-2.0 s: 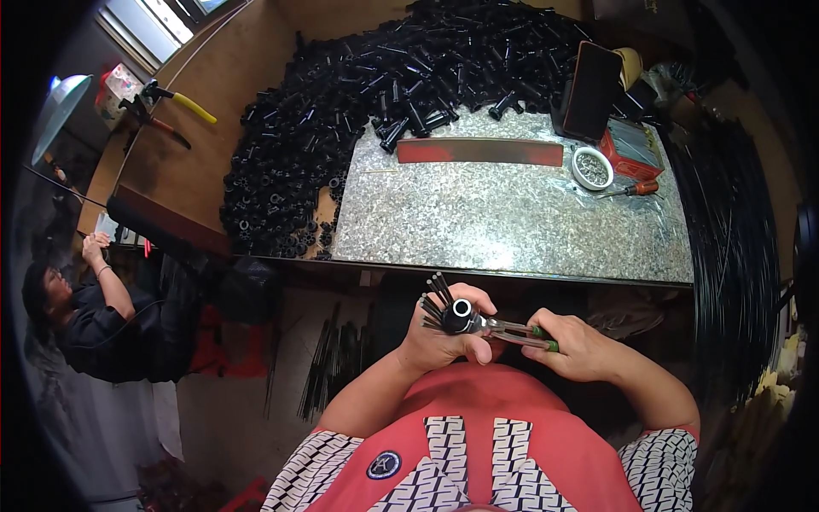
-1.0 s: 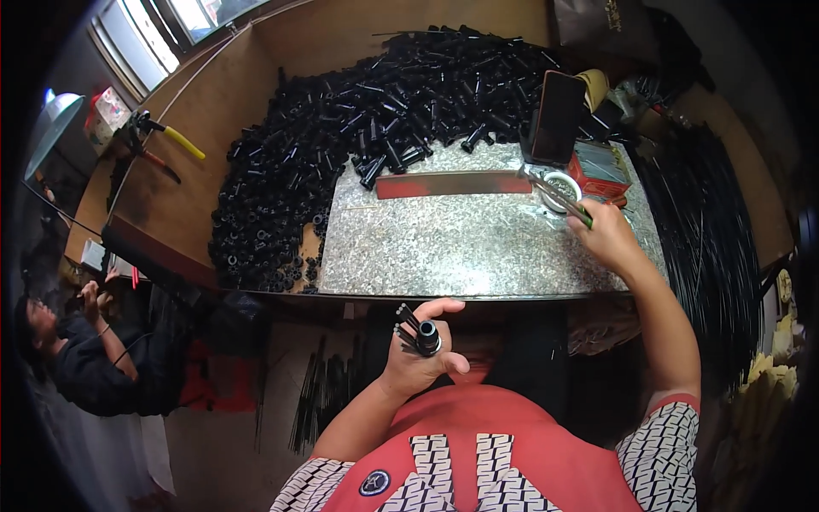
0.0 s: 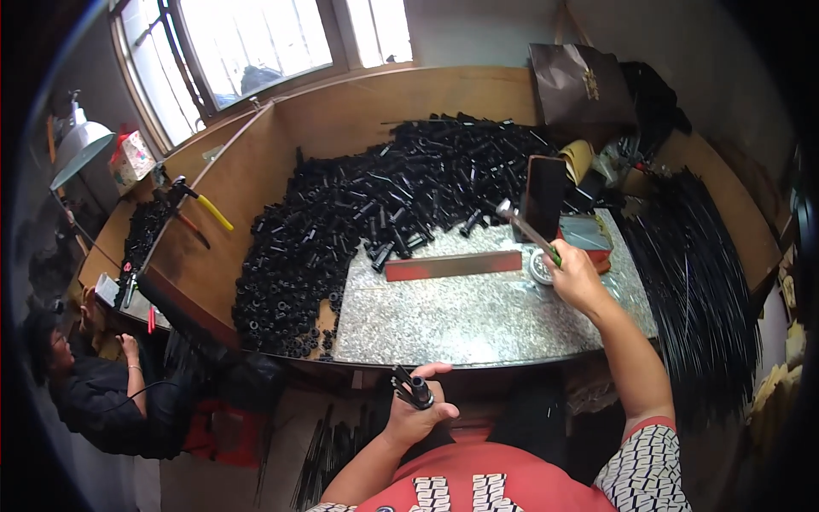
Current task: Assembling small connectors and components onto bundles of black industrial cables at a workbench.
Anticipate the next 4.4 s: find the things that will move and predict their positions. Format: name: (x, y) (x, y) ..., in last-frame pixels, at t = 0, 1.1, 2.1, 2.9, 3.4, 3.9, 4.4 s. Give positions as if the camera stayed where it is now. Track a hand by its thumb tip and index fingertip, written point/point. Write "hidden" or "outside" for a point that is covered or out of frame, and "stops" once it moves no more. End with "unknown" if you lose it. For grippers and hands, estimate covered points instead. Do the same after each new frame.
green-handled metal pincers: (532, 236) (511, 333) (479, 366) (442, 362) (442, 403) (455, 397) (455, 394)
bundle of black ribs with runner: (413, 389) (439, 401) (415, 393) (372, 389) (358, 389) stops
left hand: (457, 410)/(444, 368) (475, 419)/(458, 365) (449, 422)/(435, 358) (408, 423)/(415, 358) (395, 420)/(413, 375) (402, 422)/(422, 378) (408, 415)/(420, 373)
right hand: (548, 262)/(551, 256) (467, 366)/(467, 366) (442, 400)/(437, 395) (438, 417)/(441, 395) (480, 410)/(448, 376) (481, 397)/(451, 369) (489, 397)/(454, 368)

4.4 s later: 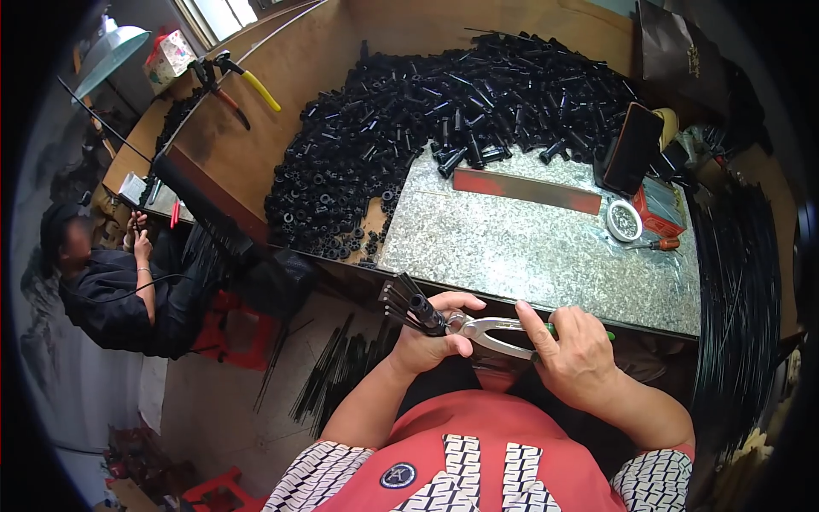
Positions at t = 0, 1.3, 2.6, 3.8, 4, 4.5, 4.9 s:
green-handled metal pincers: (514, 338) (515, 346) (516, 340) (514, 347) (517, 342) (527, 351) (531, 326)
bundle of black ribs with runner: (417, 310) (428, 312) (403, 325) (408, 330) (405, 329) (414, 336) (380, 310)
left hand: (466, 353)/(482, 303) (484, 341)/(486, 323) (448, 372)/(455, 312) (470, 368)/(477, 320) (447, 376)/(466, 312) (476, 364)/(478, 336) (410, 337)/(438, 293)
right hand: (546, 350)/(524, 308) (549, 365)/(528, 320) (531, 357)/(516, 307) (540, 373)/(514, 318) (542, 360)/(519, 309) (543, 366)/(519, 325) (558, 356)/(538, 303)

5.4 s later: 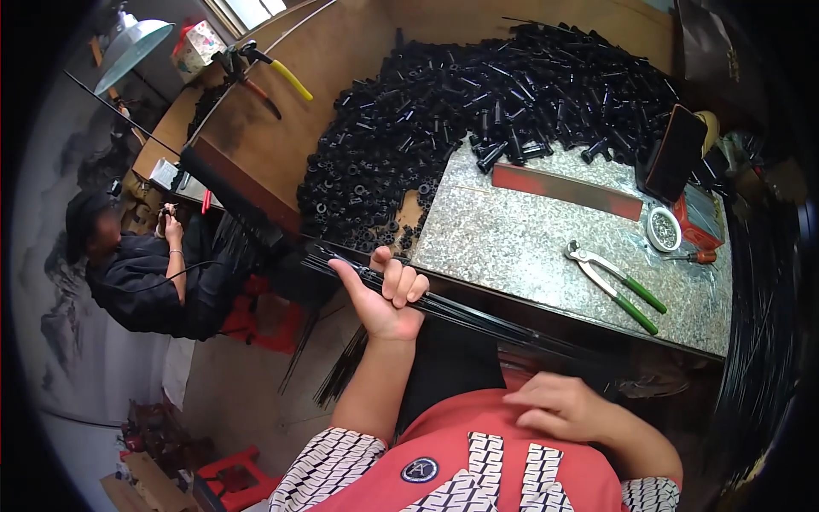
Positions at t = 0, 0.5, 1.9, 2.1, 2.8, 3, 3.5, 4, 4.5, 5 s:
bundle of black ribs with runner: (442, 307) (689, 357) (593, 296) (606, 285) (601, 285) (581, 287) (569, 296) (559, 293) (556, 298) (551, 303)
black plastic notched ring: hidden hidden hidden hidden (437, 198) (530, 208) (563, 225) (559, 223) (561, 235) (564, 247)
left hand: (325, 265)/(381, 255) (529, 362)/(550, 403) (593, 255)/(586, 223) (489, 212)/(486, 181) (442, 208)/(444, 191) (517, 219)/(536, 192) (551, 248)/(572, 206) (551, 247)/(562, 212) (544, 250)/(557, 228) (538, 260)/(553, 242)
right hand: (522, 429)/(510, 399) (639, 362)/(636, 347) (592, 280)/(590, 275) (609, 272)/(604, 271) (595, 278)/(595, 279) (574, 282)/(575, 279) (568, 275)/(562, 269) (549, 266)/(550, 271) (554, 273)/(545, 281) (552, 280)/(537, 289)

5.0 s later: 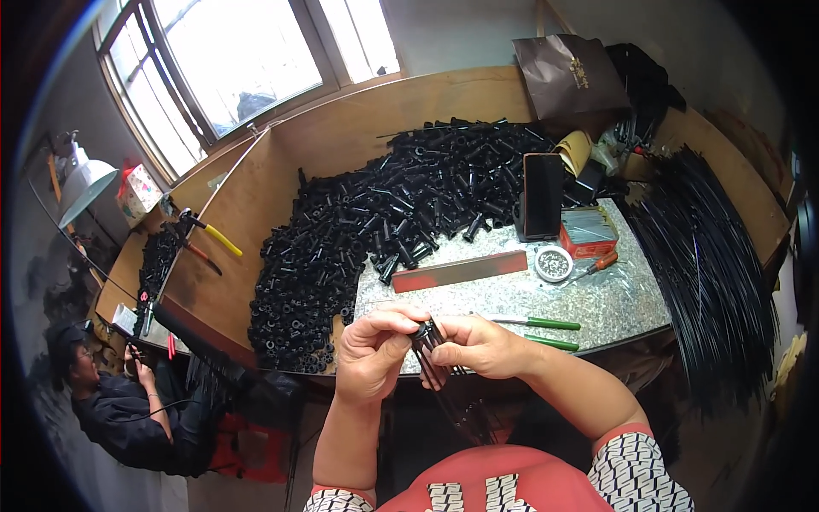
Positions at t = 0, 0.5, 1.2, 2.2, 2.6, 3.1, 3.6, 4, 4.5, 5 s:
green-handled metal pincers: (527, 329) (527, 329) (527, 329) (527, 329) (527, 329) (527, 325) (511, 327) (496, 349) (484, 379) (501, 416)
bundle of black ribs with runner: (439, 367) (438, 372) (441, 335) (410, 357) (380, 365) (396, 379) (401, 390) (427, 399) (426, 401) (432, 410)
black plastic notched ring: (421, 328) (422, 337) (406, 319) (401, 349) (378, 359) (394, 374) (398, 386) (424, 394) (422, 399) (429, 408)
left hand: (406, 342)/(410, 327) (410, 348)/(423, 324) (417, 332)/(402, 302) (424, 348)/(409, 338) (394, 350)/(378, 333) (412, 366)/(409, 366) (424, 375)/(408, 373) (461, 411)/(427, 365) (467, 406)/(438, 380) (462, 435)/(453, 404)
right hand: (430, 351)/(427, 361) (442, 353)/(423, 370) (418, 349)/(437, 341) (410, 364)/(424, 355) (443, 385)/(456, 369) (519, 348)/(531, 334) (508, 361)/(525, 356) (524, 340)/(529, 334) (515, 377)/(530, 370) (515, 457)/(510, 432)

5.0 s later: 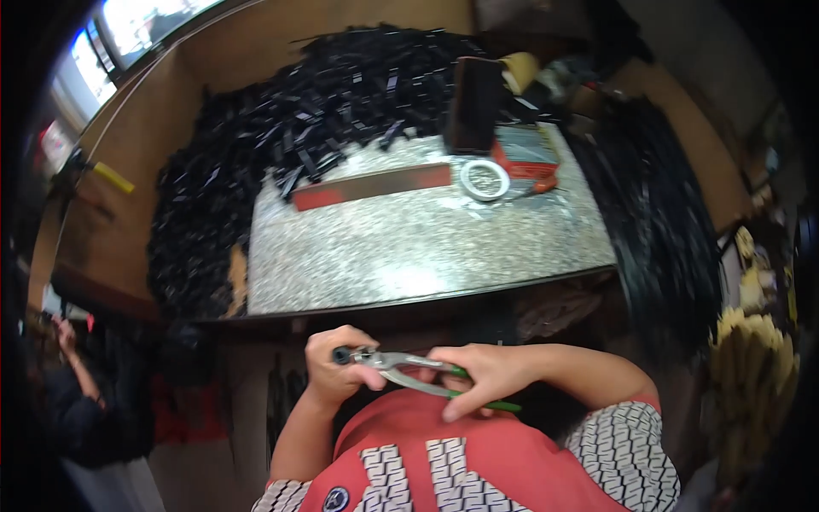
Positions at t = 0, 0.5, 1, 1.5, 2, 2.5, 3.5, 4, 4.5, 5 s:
green-handled metal pincers: (429, 375) (448, 382) (441, 378) (428, 355) (423, 354) (435, 330) (451, 172) (458, 160) (487, 216) (433, 265)
bundle of black ribs with runner: (346, 357) (343, 359) (348, 358) (367, 355) (361, 355) (360, 349) (321, 375) (321, 371) (345, 374) (372, 387)
black plastic notched ring: (342, 355) (339, 357) (344, 356) (363, 354) (357, 354) (357, 347) (315, 372) (314, 369) (341, 372) (370, 387)
left hand: (383, 390)/(370, 346) (373, 399)/(366, 346) (380, 404)/(376, 344) (410, 395)/(393, 336) (402, 390)/(386, 332) (407, 372)/(375, 313) (350, 394)/(322, 319) (345, 381)/(321, 316) (391, 392)/(355, 317) (432, 401)/(377, 311)
right hand: (449, 410)/(440, 378) (454, 407)/(459, 402) (463, 393)/(466, 397) (481, 358)/(439, 321) (461, 368)/(441, 342) (452, 331)/(464, 317) (480, 186)/(483, 183) (479, 179)/(485, 175) (441, 254)/(440, 265) (394, 312)/(390, 310)

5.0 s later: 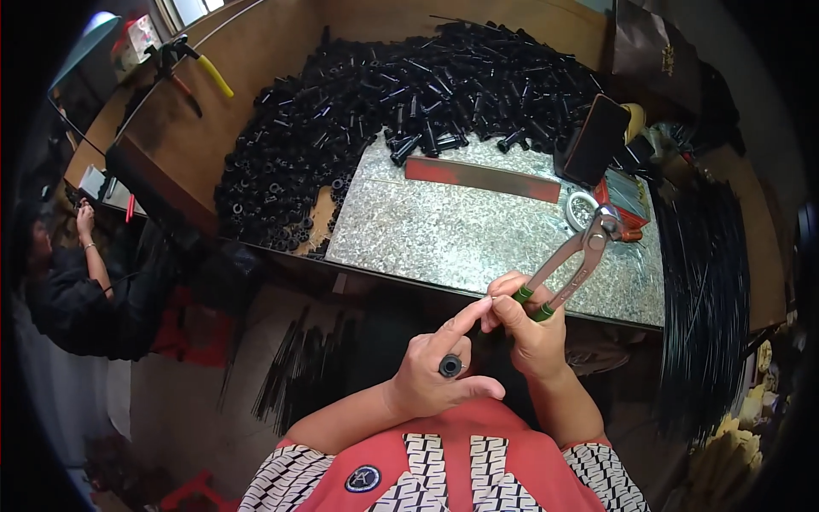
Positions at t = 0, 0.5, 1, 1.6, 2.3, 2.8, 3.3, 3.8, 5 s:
green-handled metal pincers: (564, 269) (542, 289) (514, 318) (506, 331) (472, 350) (479, 346) (484, 349) (491, 351) (478, 354)
bundle of black ribs with runner: (450, 367) (428, 343) (430, 343) (422, 342) (391, 328) (403, 332) (411, 333) (401, 330) (394, 335)
black plastic notched ring: (449, 366) (425, 342) (429, 341) (419, 339) (388, 325) (400, 330) (409, 331) (397, 327) (390, 334)
left hand: (502, 396)/(482, 296) (483, 374)/(447, 280) (479, 375)/(444, 281) (466, 383)/(431, 278) (442, 364)/(415, 277) (464, 359)/(426, 284) (467, 370)/(431, 281) (450, 375)/(426, 281) (445, 367)/(417, 281)
right hand: (498, 302)/(493, 298) (471, 324)/(469, 316) (449, 345)/(447, 336) (437, 350)/(447, 337) (504, 362)/(480, 315) (520, 354)/(493, 306) (531, 370)/(496, 315) (528, 369)/(503, 315) (510, 369)/(490, 323)

